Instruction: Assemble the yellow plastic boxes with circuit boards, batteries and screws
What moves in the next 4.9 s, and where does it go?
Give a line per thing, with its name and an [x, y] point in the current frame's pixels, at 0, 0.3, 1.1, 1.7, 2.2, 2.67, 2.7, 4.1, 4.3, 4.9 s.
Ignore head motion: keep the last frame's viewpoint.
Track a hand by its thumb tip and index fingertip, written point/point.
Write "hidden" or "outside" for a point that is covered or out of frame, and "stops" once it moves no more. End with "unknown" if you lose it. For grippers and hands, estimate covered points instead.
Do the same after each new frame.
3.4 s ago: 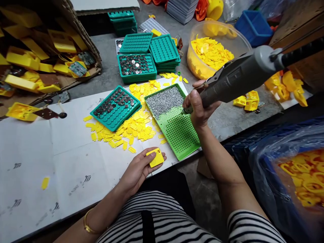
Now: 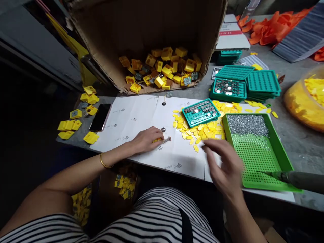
yellow plastic box: [157, 140] [156, 145] [163, 155] [166, 156] [169, 156] [177, 159] [178, 160] [178, 159] [177, 158] [179, 173]
small circuit board with wired buzzer: [168, 139] [168, 147] [176, 154] [177, 152] [177, 150] [180, 143] [179, 143] [184, 148] [185, 149] [191, 156]
left hand: [161, 141]/[165, 140] [153, 150]/[162, 138] [172, 161]/[170, 155] [165, 149]/[170, 153] [168, 148]/[172, 149] [175, 154]/[180, 152] [175, 154]/[181, 152] [181, 162]/[181, 151] [184, 164]/[181, 152] [185, 171]/[188, 168]
right hand: [206, 151]/[203, 142] [169, 134]/[163, 133] [186, 156]/[182, 153] [186, 155]/[184, 153] [187, 154]/[185, 151] [185, 153]/[186, 148] [184, 155]/[185, 151] [188, 163]/[185, 162] [188, 164]/[185, 161] [187, 159]/[185, 151]

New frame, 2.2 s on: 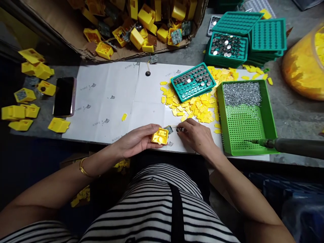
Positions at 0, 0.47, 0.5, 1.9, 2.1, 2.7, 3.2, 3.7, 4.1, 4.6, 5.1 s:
yellow plastic box: [160, 136] [170, 138] [171, 139] [171, 137] [170, 137] [173, 150] [171, 144] [169, 139] [170, 140] [172, 141] [172, 144]
small circuit board with wired buzzer: [169, 129] [172, 121] [171, 122] [177, 126] [177, 127] [184, 134] [182, 135] [170, 152] [174, 150] [173, 155] [172, 156]
left hand: [159, 127]/[164, 127] [167, 132]/[173, 129] [167, 132]/[174, 130] [175, 140]/[174, 129] [177, 142]/[174, 129] [179, 149]/[182, 145] [175, 143]/[175, 139] [166, 133]/[171, 131] [171, 142]/[172, 133] [172, 143]/[177, 133] [173, 147]/[178, 140]
right hand: [181, 130]/[178, 127] [179, 130]/[179, 125] [178, 132]/[178, 128] [182, 141]/[179, 140] [182, 142]/[178, 139] [181, 137]/[179, 128] [182, 133]/[180, 130] [177, 150]/[168, 150] [179, 154]/[173, 149] [178, 157]/[172, 155] [179, 161]/[170, 158]

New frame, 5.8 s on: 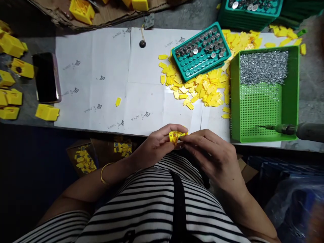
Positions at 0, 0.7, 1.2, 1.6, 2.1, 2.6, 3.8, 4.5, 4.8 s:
yellow plastic box: [177, 136] [175, 132] [174, 129] [173, 130] [172, 134] [175, 131] [177, 134] [182, 137] [181, 136]
small circuit board with wired buzzer: [179, 144] [182, 142] [185, 140] [175, 143] [175, 148] [177, 141] [176, 137] [180, 138] [179, 135]
left hand: [180, 143]/[186, 131] [173, 137]/[178, 122] [173, 134]/[178, 119] [175, 132]/[178, 121] [172, 142]/[178, 128] [178, 139]/[182, 123] [183, 136]/[185, 124] [180, 130]/[189, 125] [177, 126]/[186, 120]
right hand: [188, 147]/[180, 142] [186, 145]/[182, 140] [188, 144]/[190, 133] [184, 153]/[176, 150] [186, 153]/[173, 149] [187, 144]/[174, 139] [185, 137]/[180, 135] [186, 133]/[181, 131] [185, 133]/[179, 128]

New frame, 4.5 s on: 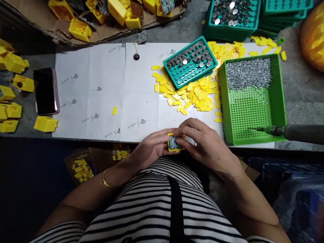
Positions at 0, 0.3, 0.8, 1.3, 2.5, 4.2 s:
yellow plastic box: [175, 142] [174, 141] [176, 140] [175, 139] [172, 135] [199, 126]
small circuit board with wired buzzer: [174, 143] [173, 141] [175, 141] [174, 139] [172, 135] [198, 127]
gray electric screwdriver: [306, 134] [306, 134] [306, 134] [306, 134] [306, 134] outside
left hand: [173, 135]/[182, 130] [170, 131]/[179, 125] [172, 132]/[180, 126] [172, 131]/[179, 125] [173, 134]/[175, 122] [201, 126]/[200, 118]
right hand: [179, 138]/[175, 136] [178, 138]/[172, 134] [177, 138]/[174, 134] [175, 137]/[174, 134] [182, 135]/[174, 128] outside

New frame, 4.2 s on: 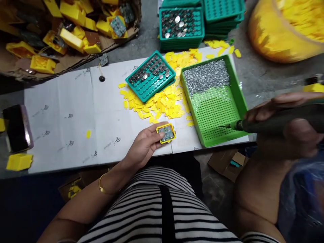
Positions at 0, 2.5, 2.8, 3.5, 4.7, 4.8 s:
yellow plastic box: [166, 133] [183, 138] [182, 138] [175, 137] [162, 142] [161, 146]
small circuit board with wired buzzer: [166, 134] [183, 138] [183, 138] [175, 137] [162, 142] [161, 147]
gray electric screwdriver: [289, 122] hidden [302, 158] [305, 132] [317, 130] [317, 130]
left hand: [166, 133]/[168, 124] [188, 139]/[191, 133] [184, 137]/[187, 130] [180, 145]/[177, 127] [153, 135]/[162, 129] [154, 139]/[161, 132]

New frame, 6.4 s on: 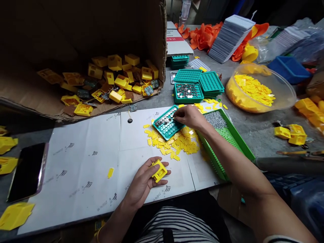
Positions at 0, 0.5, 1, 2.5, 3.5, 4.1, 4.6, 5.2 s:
yellow plastic box: [159, 171] [157, 163] [155, 152] [153, 157] [149, 158] [153, 157] [151, 156] [146, 154]
silver button battery: hidden hidden [161, 151] [157, 155] hidden [156, 155] [155, 154] hidden
silver button battery: hidden hidden hidden hidden hidden hidden [171, 126] [154, 154]
left hand: [161, 163]/[161, 158] [155, 156]/[160, 152] [155, 150]/[156, 143] [154, 156]/[152, 149] [151, 157]/[149, 149] [152, 155]/[154, 146] [149, 153]/[152, 145] [149, 155]/[148, 142]
right hand: [176, 118]/[173, 116] [177, 119]/[174, 119] [164, 154]/[161, 152] [156, 156]/[155, 151] [155, 154]/[156, 154] [174, 119]/[172, 121] [173, 125]/[172, 125] [170, 155]/[168, 153]

